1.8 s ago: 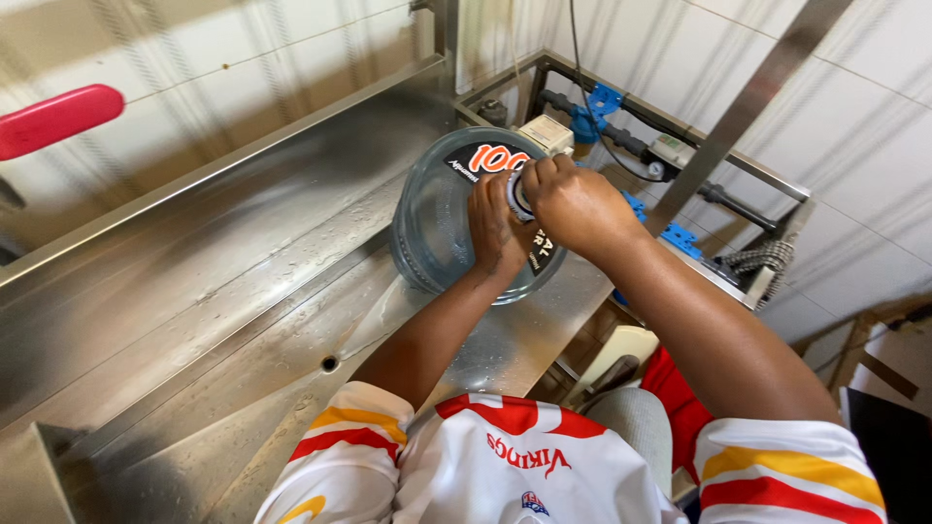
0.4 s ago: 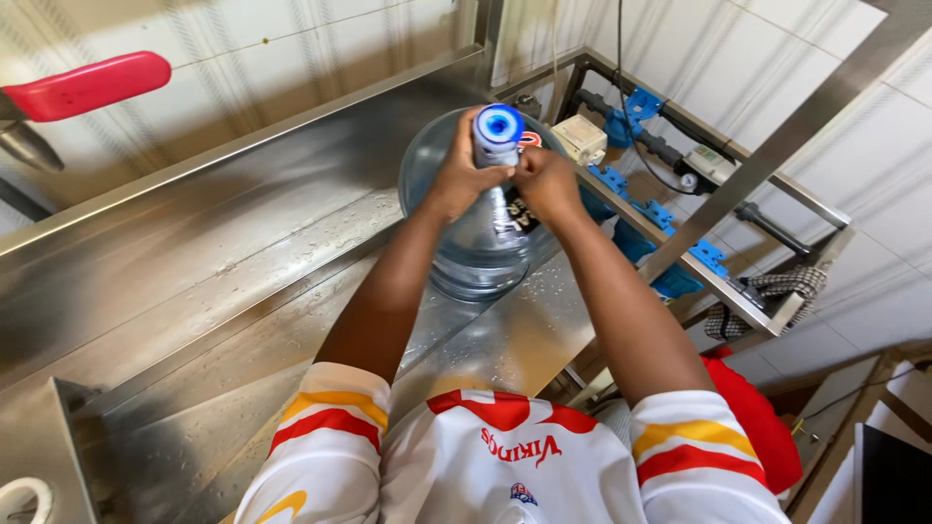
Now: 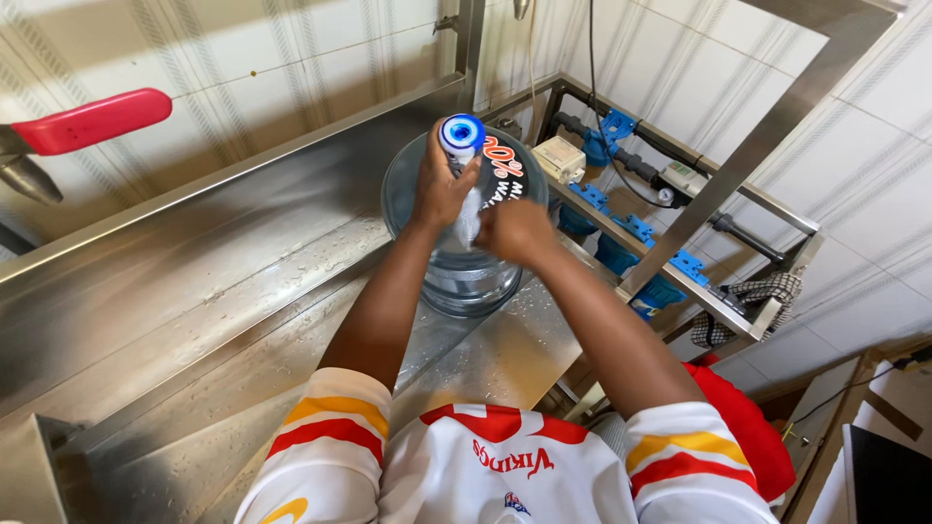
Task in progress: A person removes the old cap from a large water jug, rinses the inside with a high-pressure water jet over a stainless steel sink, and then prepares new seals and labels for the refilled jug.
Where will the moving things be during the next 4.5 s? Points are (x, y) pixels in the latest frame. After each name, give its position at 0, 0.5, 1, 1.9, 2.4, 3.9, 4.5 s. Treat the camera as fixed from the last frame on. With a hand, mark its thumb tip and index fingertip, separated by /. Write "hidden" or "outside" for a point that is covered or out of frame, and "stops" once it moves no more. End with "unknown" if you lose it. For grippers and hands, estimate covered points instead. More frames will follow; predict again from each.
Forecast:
large clear water jug: (465, 218) (481, 224) (463, 221) (445, 214) (459, 210) (493, 245) (517, 283)
blue jug cap with white ring: (462, 132) (504, 149) (474, 126) (449, 106) (473, 103) (479, 116) (538, 171)
crumpled printed plastic seal: (466, 196) (478, 145) (460, 139) (433, 129) (394, 290) (381, 370) (381, 370)
small torn plastic seal strip: hidden hidden hidden hidden (448, 207) (416, 350) (416, 350)
left hand: (490, 154)/(452, 102) (488, 161)/(497, 108) (489, 128)/(495, 103) (457, 117)/(425, 101) (398, 287)/(395, 274) (484, 135)/(494, 102) (554, 186)/(559, 157)
right hand: (478, 243)/(485, 243) (511, 165)/(520, 128) (459, 153)/(459, 106) (442, 110)/(452, 80) (432, 158)/(439, 142) (490, 145)/(486, 117) (542, 194)/(544, 151)

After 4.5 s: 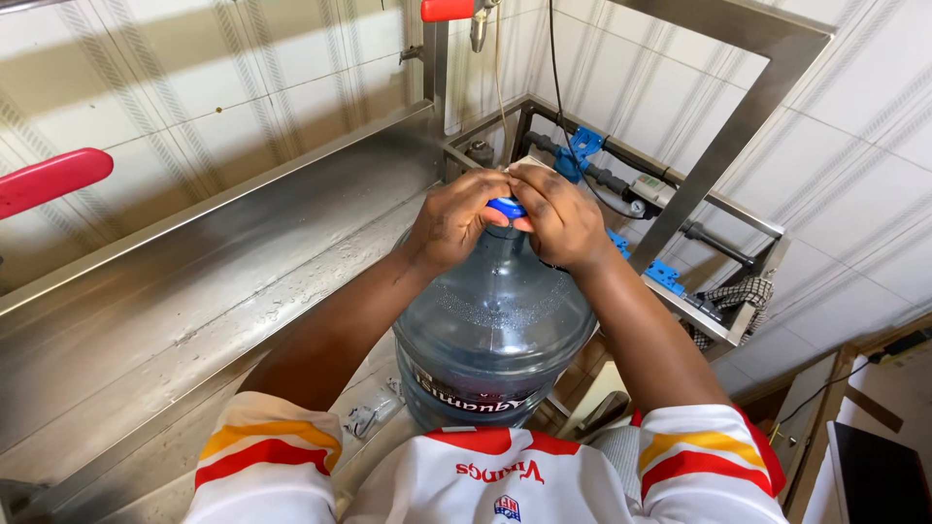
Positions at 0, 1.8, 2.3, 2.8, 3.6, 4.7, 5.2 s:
large clear water jug: (491, 323) (468, 226) (467, 231) (469, 230) (459, 214) (459, 269) (490, 275)
blue jug cap with white ring: (505, 208) hidden hidden hidden hidden (332, 390) (332, 390)
red tap lever: (447, 9) (488, 28) hidden hidden hidden hidden hidden
left hand: (523, 222)/(525, 193) (507, 13)/(479, 24) (501, 26)/(479, 34) (472, 28)/(471, 31) unknown
right hand: (510, 232)/(510, 188) (457, 143)/(478, 92) (468, 136)/(472, 126) (451, 113)/(460, 120) (436, 129)/(468, 105) (434, 266)/(433, 265) (476, 234)/(468, 232)

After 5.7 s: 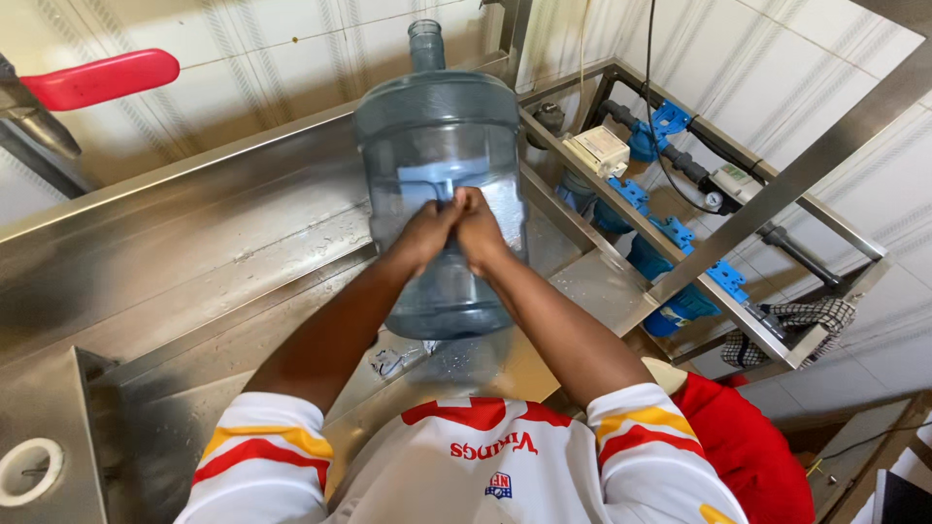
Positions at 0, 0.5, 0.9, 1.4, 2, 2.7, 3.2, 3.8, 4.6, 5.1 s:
large clear water jug: (441, 196) (353, 224) (329, 193) (317, 289) (368, 243) (364, 154) (411, 134) (342, 161) (516, 181) (513, 185)
left hand: (465, 193)/(447, 209) (395, 246)/(388, 245) (409, 250)/(406, 250) (349, 269)/(331, 250) (370, 236)/(359, 221) (451, 194)/(449, 202) (508, 199)/(506, 179) (389, 159)/(396, 169) (494, 217)/(482, 197) unknown
right hand: (445, 209)/(446, 196) (514, 189)/(499, 205) (472, 237)/(456, 235) (488, 172)/(479, 161) (452, 91)/(456, 87) (496, 225)/(473, 220) (474, 213)/(473, 207) (514, 205)/(498, 202) (526, 63)/(560, 38) (505, 72)/(542, 44)

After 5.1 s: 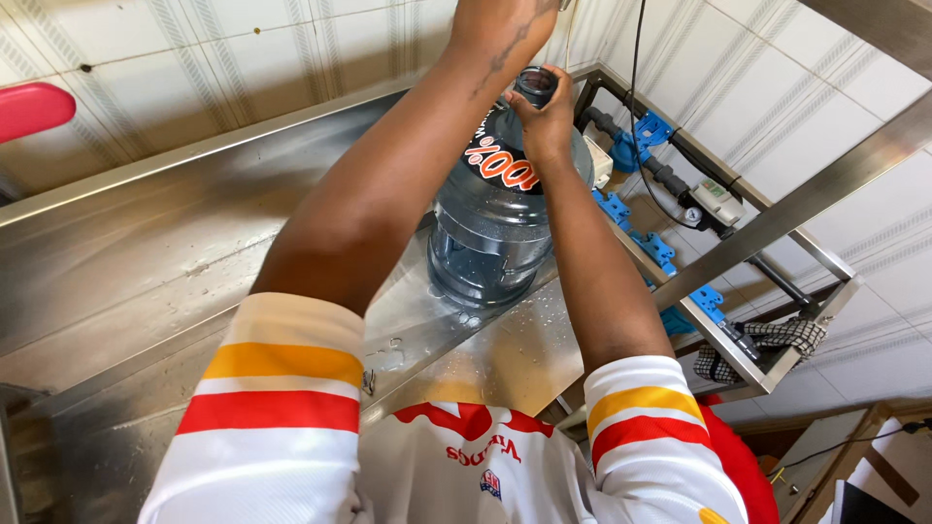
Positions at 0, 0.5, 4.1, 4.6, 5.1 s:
right hand: (498, 78)/(540, 49) (502, 83)/(541, 46) (509, 127)/(547, 114) stops

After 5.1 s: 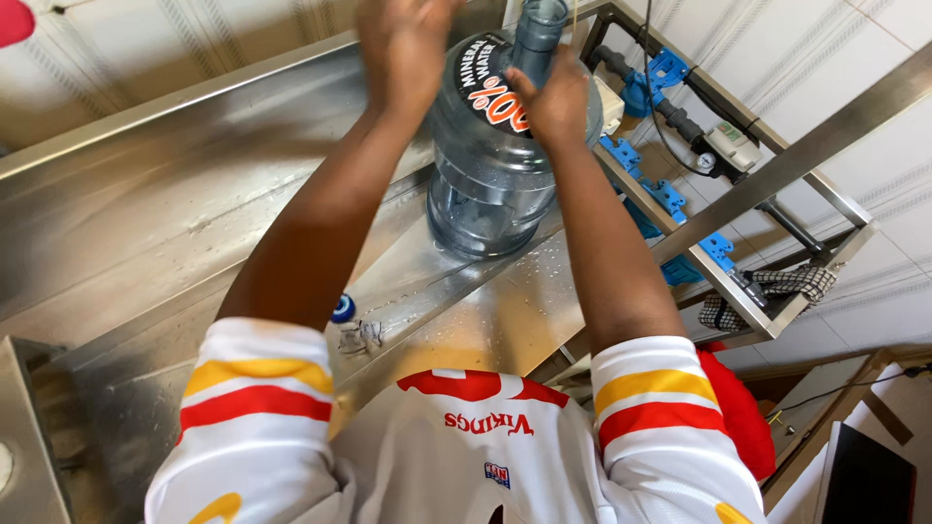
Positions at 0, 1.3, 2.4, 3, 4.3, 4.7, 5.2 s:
large clear water jug: (507, 146) (542, 168) stops
blue jug cap with white ring: (342, 309) (341, 304) hidden (371, 315) hidden hidden hidden
crumpled printed plastic seal: (354, 339) (352, 339) hidden (374, 305) outside hidden hidden
right hand: (502, 60)/(550, 41) (388, 325)/(367, 318) (366, 261)/(366, 268) (375, 301)/(366, 283) outside outside outside

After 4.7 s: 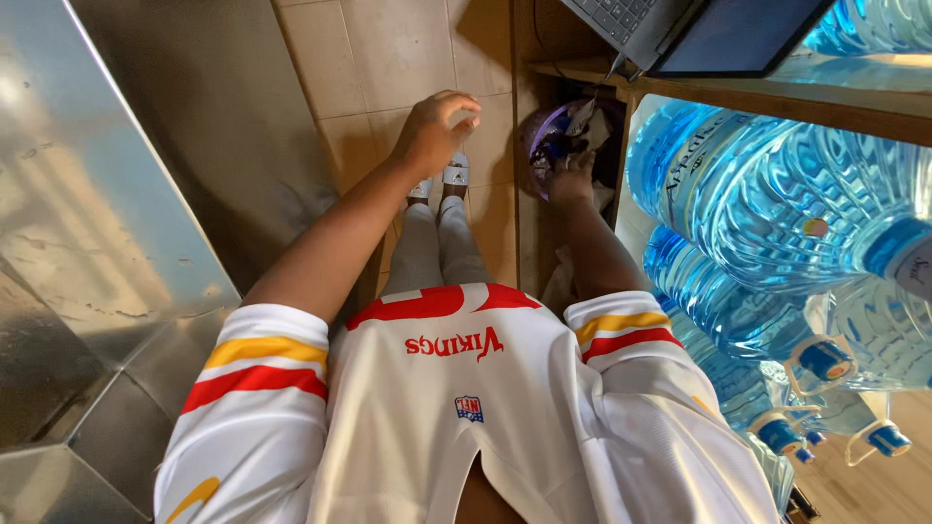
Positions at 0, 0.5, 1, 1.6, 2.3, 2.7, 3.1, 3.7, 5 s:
left hand: (503, 108)/(504, 99) outside unknown
right hand: (528, 180)/(534, 162) outside unknown

